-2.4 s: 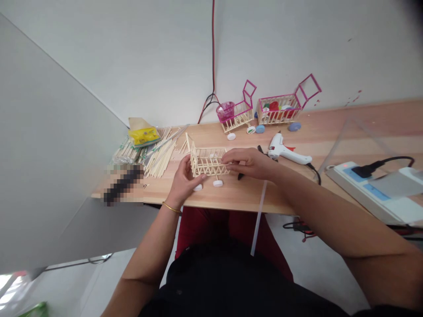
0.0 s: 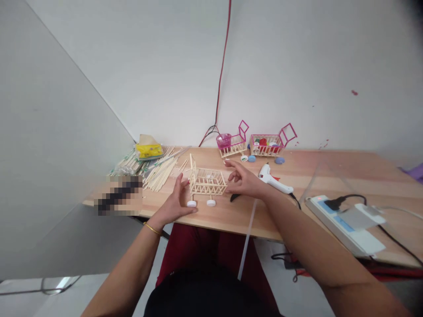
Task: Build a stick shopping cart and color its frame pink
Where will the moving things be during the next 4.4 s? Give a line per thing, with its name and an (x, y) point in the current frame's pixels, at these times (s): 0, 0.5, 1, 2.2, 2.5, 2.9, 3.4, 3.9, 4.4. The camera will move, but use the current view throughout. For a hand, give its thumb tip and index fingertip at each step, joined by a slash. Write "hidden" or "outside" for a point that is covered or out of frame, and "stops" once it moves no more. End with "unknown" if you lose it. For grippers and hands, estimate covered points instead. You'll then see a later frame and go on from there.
unpainted wooden stick shopping cart: (208, 181) (207, 182) (207, 179) (203, 174) (203, 175) (202, 173) (204, 176) stops
left hand: (196, 211)/(181, 174) (193, 211)/(183, 172) (195, 206)/(183, 173) (210, 204)/(191, 178) (205, 199)/(184, 177) (212, 180)/(185, 160) (207, 186)/(192, 167) (208, 187)/(199, 176) (206, 191)/(201, 171)
right hand: (225, 192)/(224, 161) (227, 189)/(225, 161) (227, 187)/(226, 161) (227, 186)/(226, 161) (227, 185)/(226, 163) (224, 185)/(225, 178) (223, 191)/(224, 190) (223, 191)/(226, 190) (227, 182)/(232, 179)

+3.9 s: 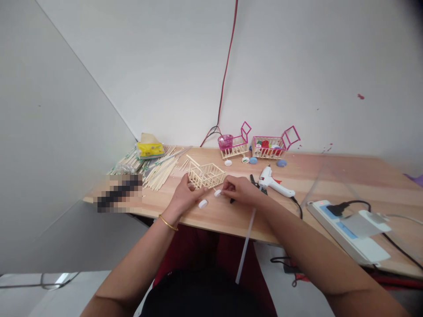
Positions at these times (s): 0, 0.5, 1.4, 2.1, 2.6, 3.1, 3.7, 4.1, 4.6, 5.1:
unpainted wooden stick shopping cart: (206, 176) (207, 176) (213, 178) (216, 174) (216, 175) (215, 177) (215, 177) (213, 177) (209, 179) (208, 181)
left hand: (208, 187)/(199, 176) (206, 191)/(201, 171) (204, 194)/(206, 170) (207, 188)/(209, 171) (205, 189)/(209, 164) (207, 188)/(209, 166) (206, 190)/(210, 166) (202, 189)/(207, 165) (196, 193)/(204, 168) (195, 195)/(204, 172)
right hand: (223, 192)/(226, 191) (227, 183)/(232, 180) (228, 189)/(226, 162) (224, 185)/(225, 164) (223, 187)/(225, 166) (223, 188)/(225, 166) (223, 189)/(224, 166) (220, 191)/(220, 168) (217, 194)/(217, 172) (216, 195)/(217, 174)

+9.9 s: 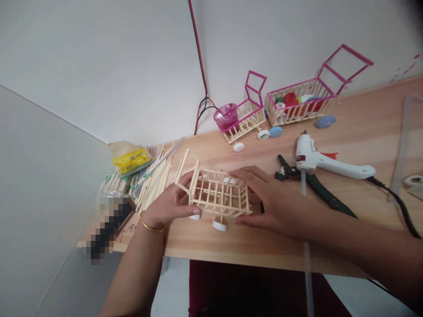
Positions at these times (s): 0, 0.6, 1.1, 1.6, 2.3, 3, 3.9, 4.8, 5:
unpainted wooden stick shopping cart: (219, 193) (218, 194) (218, 194) (218, 194) (217, 194) (217, 194) (215, 197) stops
left hand: (200, 213)/(203, 172) (205, 222)/(208, 174) (215, 211)/(211, 171) (214, 208)/(211, 189) (213, 207)/(210, 188) (210, 213)/(209, 173) (196, 226)/(196, 162) (163, 166)/(171, 168) (164, 166)/(170, 171)
right hand: (238, 214)/(228, 175) (234, 220)/(226, 178) (233, 220)/(225, 179) (233, 220)/(226, 180) (234, 218)/(224, 181) (234, 223)/(229, 173) (255, 158)/(252, 136) (283, 135)/(281, 141) (359, 107)/(329, 123)

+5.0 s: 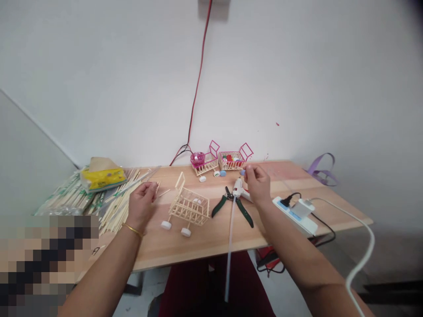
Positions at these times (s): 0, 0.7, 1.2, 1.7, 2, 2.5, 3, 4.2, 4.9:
white hot glue gun: (242, 191) (249, 197) (246, 189) (247, 187) (251, 186) (239, 183) (242, 188) (248, 186) (253, 182)
left hand: (156, 183)/(157, 188) (160, 184)/(160, 190) (160, 185)/(160, 191) (161, 185)/(161, 190) (160, 185)/(161, 190) (161, 184)/(160, 190) (160, 184)/(160, 190) (162, 185)/(162, 191) (158, 169)/(161, 174)
right hand: (247, 167)/(242, 171) (253, 204)/(251, 196) (250, 192)/(248, 187) (252, 193)/(248, 189) (251, 192)/(248, 186) (244, 188)/(239, 186) (244, 196)/(243, 194) (249, 200)/(252, 202) (207, 163)/(205, 160)

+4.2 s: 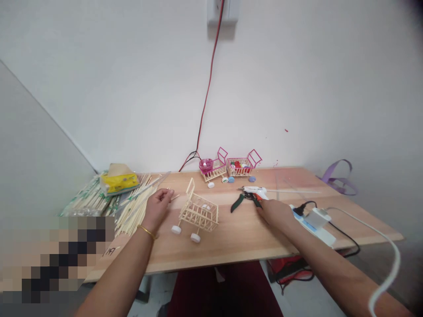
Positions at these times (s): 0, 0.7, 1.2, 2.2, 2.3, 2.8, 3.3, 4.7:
pink and white paintbrush: (205, 164) (205, 164) (205, 164) (210, 160) (212, 159) (215, 156) (222, 177) (209, 184)
left hand: (173, 190)/(173, 196) (170, 174)/(172, 180) (176, 181)/(179, 186) (174, 181)/(179, 184) (174, 181)/(179, 184) (175, 182)/(180, 185) (180, 182)/(183, 188) (181, 183)/(184, 188)
right hand: (259, 208)/(263, 210) (216, 169)/(214, 167) (205, 165)/(204, 164) (213, 158)/(214, 159) (215, 158)/(216, 158) (221, 155)/(218, 154) (227, 169)/(226, 172) (214, 181)/(212, 182)

